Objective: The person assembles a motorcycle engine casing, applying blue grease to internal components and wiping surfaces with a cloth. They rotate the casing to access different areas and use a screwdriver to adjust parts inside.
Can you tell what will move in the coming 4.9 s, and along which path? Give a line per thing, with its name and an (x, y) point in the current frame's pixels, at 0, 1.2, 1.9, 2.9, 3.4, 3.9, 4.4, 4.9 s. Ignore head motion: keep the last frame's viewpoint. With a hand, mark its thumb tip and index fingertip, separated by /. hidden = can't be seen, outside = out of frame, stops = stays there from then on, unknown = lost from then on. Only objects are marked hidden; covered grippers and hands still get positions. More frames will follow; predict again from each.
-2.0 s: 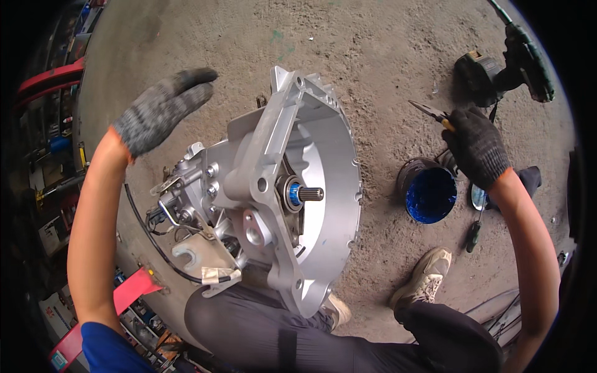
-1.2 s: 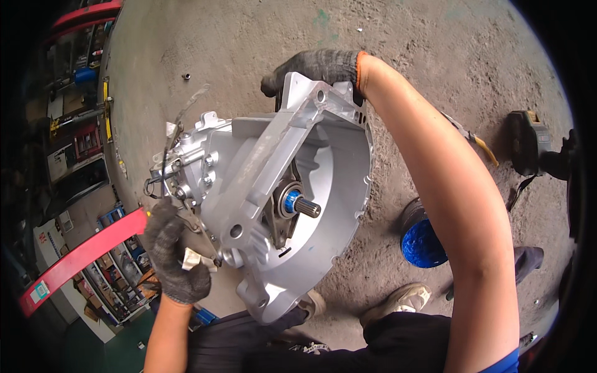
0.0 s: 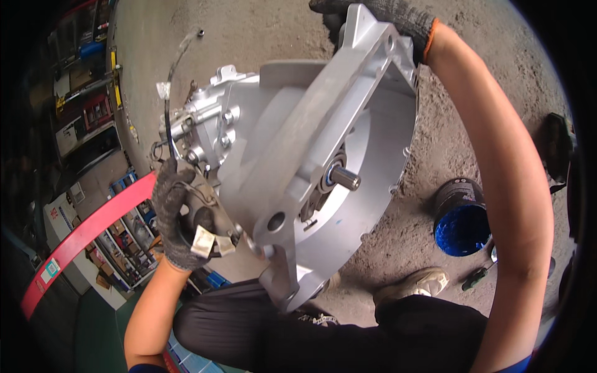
silver metal gearbox casing: (285, 154) (291, 157) (280, 163) (293, 155) (294, 156) (296, 155) (277, 179) (279, 158)
left hand: (210, 200)/(193, 171) (211, 199)/(195, 172) (213, 196)/(197, 167) (206, 195)/(193, 166) (202, 195)/(189, 166) (216, 194)/(194, 162) (213, 195)/(158, 172) (231, 204)/(218, 175)
right hand: (352, 27)/(323, 9) (347, 23)/(322, 13) (336, 5)/(327, 12) (347, 20)/(328, 10) outside/(362, 5) (448, 49)/(442, 40) (360, 293)/(388, 264) (306, 259)/(309, 246)

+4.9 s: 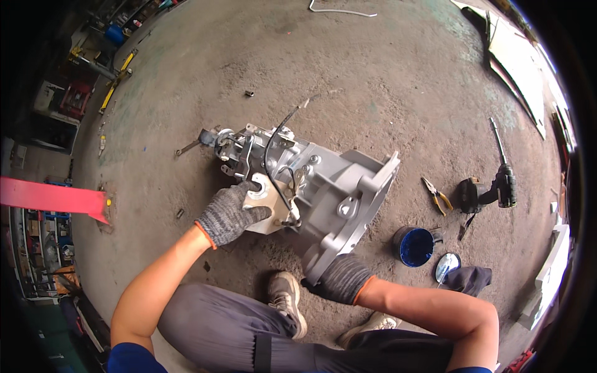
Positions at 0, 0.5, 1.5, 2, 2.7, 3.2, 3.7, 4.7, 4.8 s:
silver metal gearbox casing: (312, 191) (307, 203) (343, 210) (345, 207) (351, 200) (309, 194) (303, 193) (301, 199) (302, 200)
dusty rubber boot with square base: (437, 237) (437, 237) (437, 237) (437, 239) (491, 259) (412, 165) (349, 166) (356, 161) (355, 161)
left hand: (267, 214)/(258, 192) (240, 232)/(237, 195) (314, 246)/(318, 205) (328, 238)/(332, 201) (344, 235)/(357, 200) (260, 175)/(262, 155) (248, 194)/(249, 182) (253, 204)/(239, 188) (252, 203)/(239, 187)
right hand: (312, 275)/(314, 265) (358, 302)/(370, 290) (426, 301)/(431, 298) (431, 258)/(442, 238) (497, 264)/(477, 239) (410, 174)/(407, 155) (348, 184)/(348, 161) (362, 160)/(352, 159) (360, 162)/(350, 159)

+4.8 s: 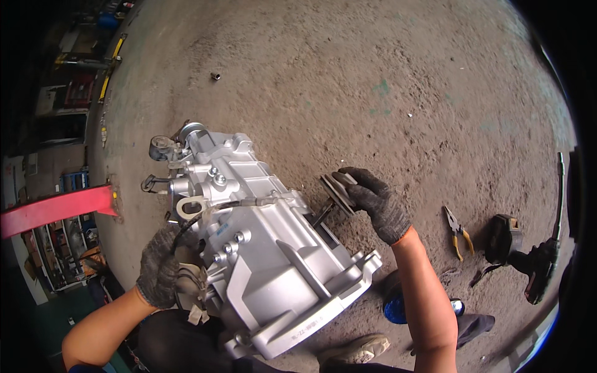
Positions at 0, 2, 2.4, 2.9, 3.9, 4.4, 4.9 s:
dusty rubber boot with square base: (340, 191) (324, 202) (355, 184) (320, 203) (339, 195) (355, 184) (318, 202)
left hand: (190, 263)/(185, 231) (180, 253)/(186, 230) (197, 275)/(186, 231) (185, 262)/(188, 235) (206, 286)/(185, 227) (201, 278)/(190, 234) (194, 262)/(187, 229)
right hand: (352, 187)/(342, 174) (331, 228)/(336, 183) (361, 191)/(361, 167) (332, 204)/(333, 181) (333, 222)/(344, 176) (359, 192)/(367, 171) (328, 217)/(339, 190)

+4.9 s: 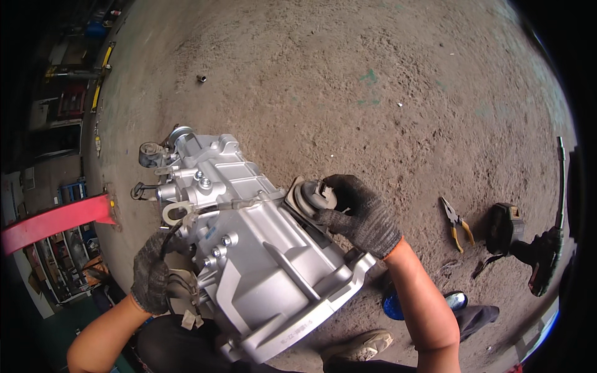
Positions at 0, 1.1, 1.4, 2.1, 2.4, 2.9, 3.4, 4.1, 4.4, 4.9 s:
dusty rubber boot with square base: (311, 200) (325, 203) (345, 193) (335, 193) (327, 200) (315, 206) (316, 203) (309, 209) (313, 206) (323, 212)
left hand: (187, 267)/(179, 234) (194, 284)/(181, 237) (196, 270)/(189, 249) (191, 263)/(187, 242) (181, 261)/(187, 240) (184, 265)/(187, 240) (198, 287)/(182, 237) (191, 276)/(181, 236) (199, 284)/(185, 239) (195, 280)/(185, 235)
right hand: (318, 215)/(329, 186) (339, 181)/(325, 184) (356, 197)/(346, 180) (348, 184)/(341, 174) (339, 189)/(331, 181) (324, 194)/(320, 189) (332, 188)/(321, 182) (312, 195)/(309, 195) (319, 199)/(309, 187) (320, 196)/(319, 196)

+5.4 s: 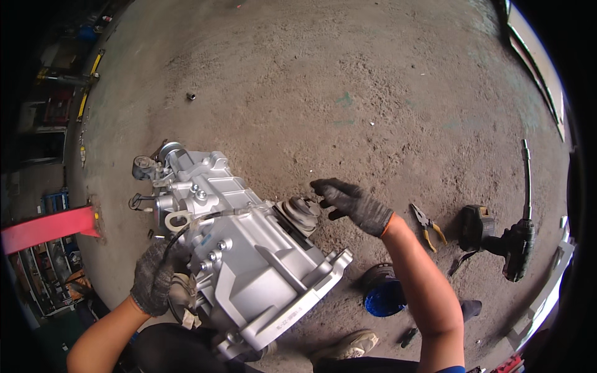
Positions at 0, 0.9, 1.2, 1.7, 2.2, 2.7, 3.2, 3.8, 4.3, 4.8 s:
dusty rubber boot with square base: (298, 215) (306, 225) (297, 239) (302, 245) (304, 249) (302, 246) (301, 249) (294, 243) (320, 148) (326, 199)
left hand: (193, 295)/(180, 247) (314, 201)/(315, 183) (303, 229)/(309, 217) (301, 238)/(312, 218) (299, 244)/(315, 211) (296, 241)/(318, 210) (302, 242)/(332, 207) (302, 235)/(319, 206) (338, 127)/(336, 121) (323, 186)/(330, 164)
right hand: (327, 190)/(318, 182) (440, 129)/(446, 132) (438, 126)/(445, 129) (441, 130)/(445, 133) (441, 131)/(446, 134) (439, 129)/(446, 130) (442, 129)/(446, 132) (438, 130)/(445, 130) (438, 126)/(445, 129) (443, 128)/(449, 131)

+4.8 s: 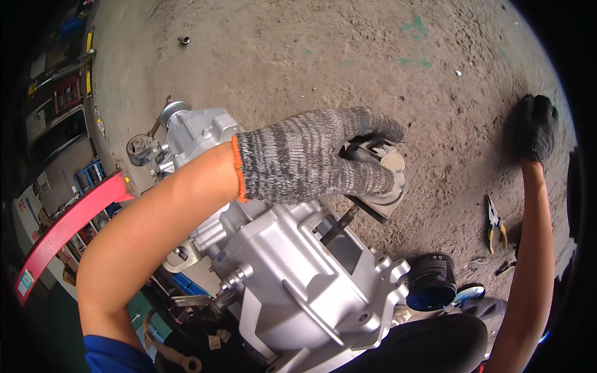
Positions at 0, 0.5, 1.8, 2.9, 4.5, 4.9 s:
dusty rubber boot with square base: (381, 179) (381, 151) (373, 183) (345, 226) (330, 224) (332, 227)
left hand: (381, 184)/(391, 137) (382, 170)/(367, 132) (374, 182)/(374, 146) (340, 236)/(363, 196) (323, 226)/(340, 186) (331, 241)/(349, 199)

